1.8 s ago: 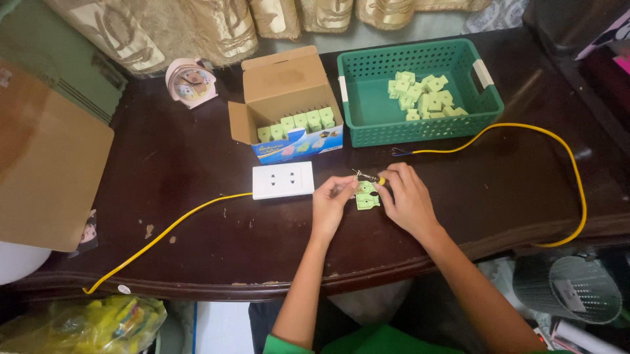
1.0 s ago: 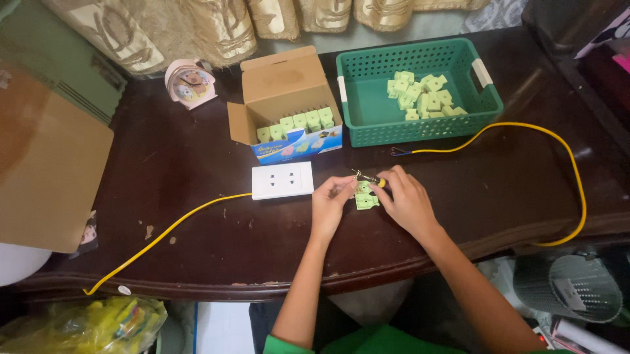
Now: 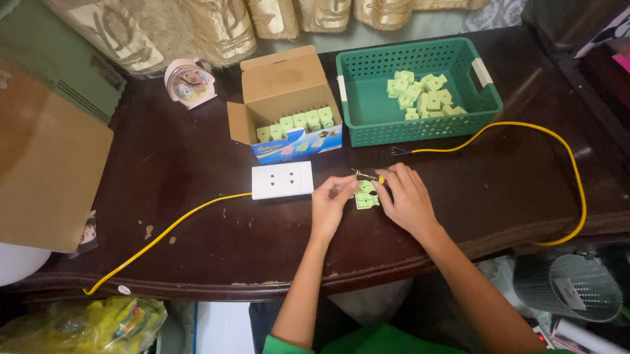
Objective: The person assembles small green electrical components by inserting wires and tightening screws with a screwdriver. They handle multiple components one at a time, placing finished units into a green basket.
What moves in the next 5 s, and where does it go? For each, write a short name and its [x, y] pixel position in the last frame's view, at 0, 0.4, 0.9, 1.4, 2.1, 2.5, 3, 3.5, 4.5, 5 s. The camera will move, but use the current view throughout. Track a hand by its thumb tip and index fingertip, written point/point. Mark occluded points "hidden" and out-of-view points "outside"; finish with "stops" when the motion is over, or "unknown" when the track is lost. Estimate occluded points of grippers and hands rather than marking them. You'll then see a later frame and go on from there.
metal plug prong: [354, 191] [354, 191] [354, 191] [349, 176] stops
left hand: [357, 184]/[355, 179] [341, 181]/[344, 179] [348, 188]/[345, 190] [344, 184]/[345, 184] [350, 181]/[349, 172] stops

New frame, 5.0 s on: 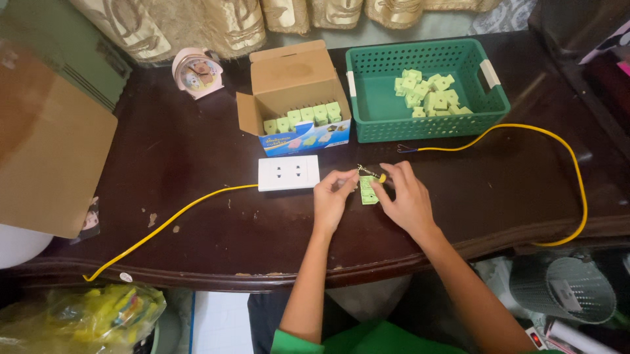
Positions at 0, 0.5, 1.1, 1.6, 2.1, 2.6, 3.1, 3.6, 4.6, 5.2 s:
small screwdriver with yellow and maroon handle: [382, 178] [382, 177] [383, 178] [383, 178] [382, 177] [383, 179] [396, 168] [424, 144] [432, 141] [432, 141]
yellow electrical cable: [570, 150] [570, 150] [570, 150] [570, 150] [570, 150] [570, 150] [570, 150] [570, 150] [541, 166] [541, 164]
left hand: [357, 178]/[356, 171] [357, 179]/[356, 171] [359, 178]/[357, 171] [359, 179]/[357, 171] [358, 178]/[356, 172] [358, 178]/[357, 172] [356, 177]/[354, 171] [354, 178]/[352, 172] [356, 181]/[353, 167] [343, 176]/[336, 179]
right hand: [371, 185]/[382, 170] [376, 182]/[381, 174] [372, 182]/[382, 171] [376, 183]/[382, 175] [376, 182]/[380, 171] [379, 185]/[383, 175] [388, 173]/[394, 165] [421, 144]/[429, 137] [379, 180]/[380, 178] [379, 184]/[380, 182]

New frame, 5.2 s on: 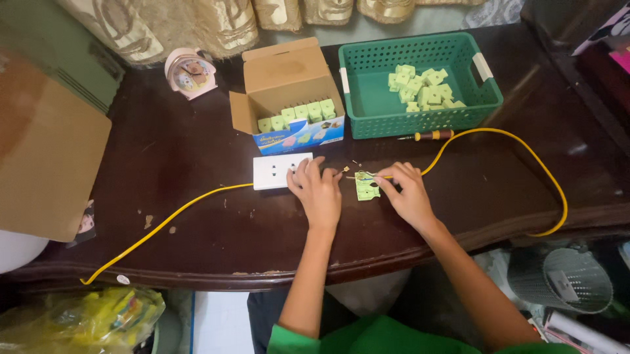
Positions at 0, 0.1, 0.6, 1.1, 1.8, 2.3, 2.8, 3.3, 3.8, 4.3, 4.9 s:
metal plug prong: [345, 170] [343, 171] [354, 175] [353, 184] [352, 190] [351, 190] [357, 181] stops
left hand: [339, 173]/[332, 176] [338, 172]/[333, 177] [348, 175]/[346, 172] [351, 181]/[351, 168] [350, 180]/[350, 170] [349, 179]/[352, 174] [346, 180]/[355, 177] [347, 180]/[356, 180] [353, 182]/[356, 176] [350, 185]/[355, 188] [351, 188]/[357, 190]

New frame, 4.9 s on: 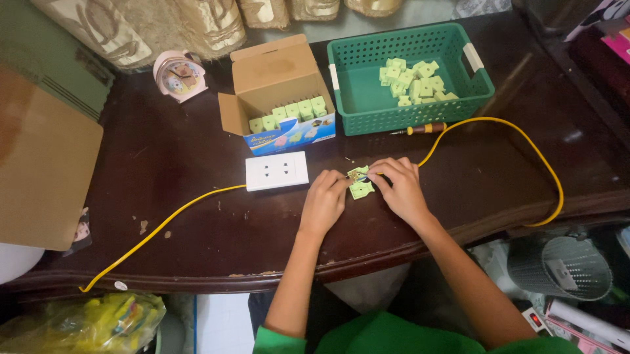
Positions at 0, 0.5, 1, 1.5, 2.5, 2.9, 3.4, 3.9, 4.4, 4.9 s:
light green plug housing cover: [361, 190] [361, 190] [361, 190] [361, 190] [375, 203] [361, 201] [356, 184] [357, 177] [359, 178] [362, 179]
left hand: [345, 185]/[351, 187] [337, 181]/[347, 175] [337, 175]/[344, 178] [339, 181]/[346, 184] [376, 212]/[374, 202] [355, 211]/[363, 195] [351, 194]/[354, 176] [353, 185]/[357, 172] stops

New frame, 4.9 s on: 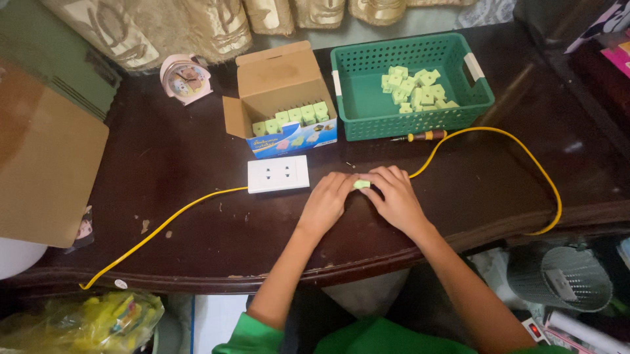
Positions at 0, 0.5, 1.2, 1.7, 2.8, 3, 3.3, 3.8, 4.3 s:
yellow electrical cable: [532, 153] [531, 150] [531, 156] [522, 159] [513, 162] stops
light green plug housing base: [362, 185] [378, 168] [370, 166] [356, 171] [334, 164] [335, 163] [336, 163] [343, 158] [342, 160]
light green plug housing cover: [362, 184] [378, 167] [369, 165] [356, 170] [334, 163] [335, 162] [336, 162] [343, 158] [342, 160]
metal plug prong: hidden [366, 163] [359, 159] [345, 167] [327, 154] [328, 153] [328, 152] [334, 146] [333, 147]
metal plug prong: hidden [369, 159] [357, 161] [348, 162] [331, 152] [333, 151] [333, 150] [340, 144] [339, 145]
left hand: [350, 189]/[357, 179] [354, 172]/[349, 166] [369, 172]/[362, 172] [353, 171]/[344, 159] [337, 172]/[332, 165] [338, 171]/[333, 164] [337, 169]/[334, 162] [341, 162]/[344, 156] [339, 163]/[344, 156]
right hand: [364, 191]/[359, 177] [375, 176]/[386, 173] [375, 172]/[372, 172] [365, 173]/[360, 173] [356, 162]/[358, 156] [348, 165]/[354, 160] [350, 160]/[351, 160] [345, 157]/[345, 154] [370, 144]/[376, 137]

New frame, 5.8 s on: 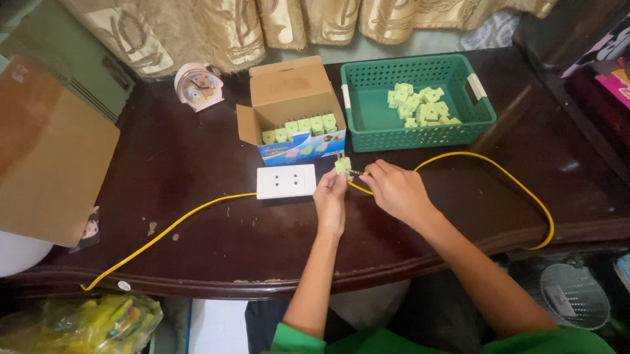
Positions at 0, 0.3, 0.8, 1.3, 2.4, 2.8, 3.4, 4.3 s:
light green plug housing base: [343, 166] [352, 167] [353, 167] [352, 166] [353, 168] stops
light green plug housing cover: [344, 166] [353, 167] [355, 167] [354, 166] [354, 168] [355, 167] stops
metal plug prong: [344, 155] [355, 156] [358, 156] [356, 155] [357, 156] stops
left hand: [343, 173]/[342, 166] [353, 175]/[350, 167] [354, 173]/[351, 167] [353, 173]/[350, 168] [353, 174]/[351, 169] [355, 173]/[352, 169] stops

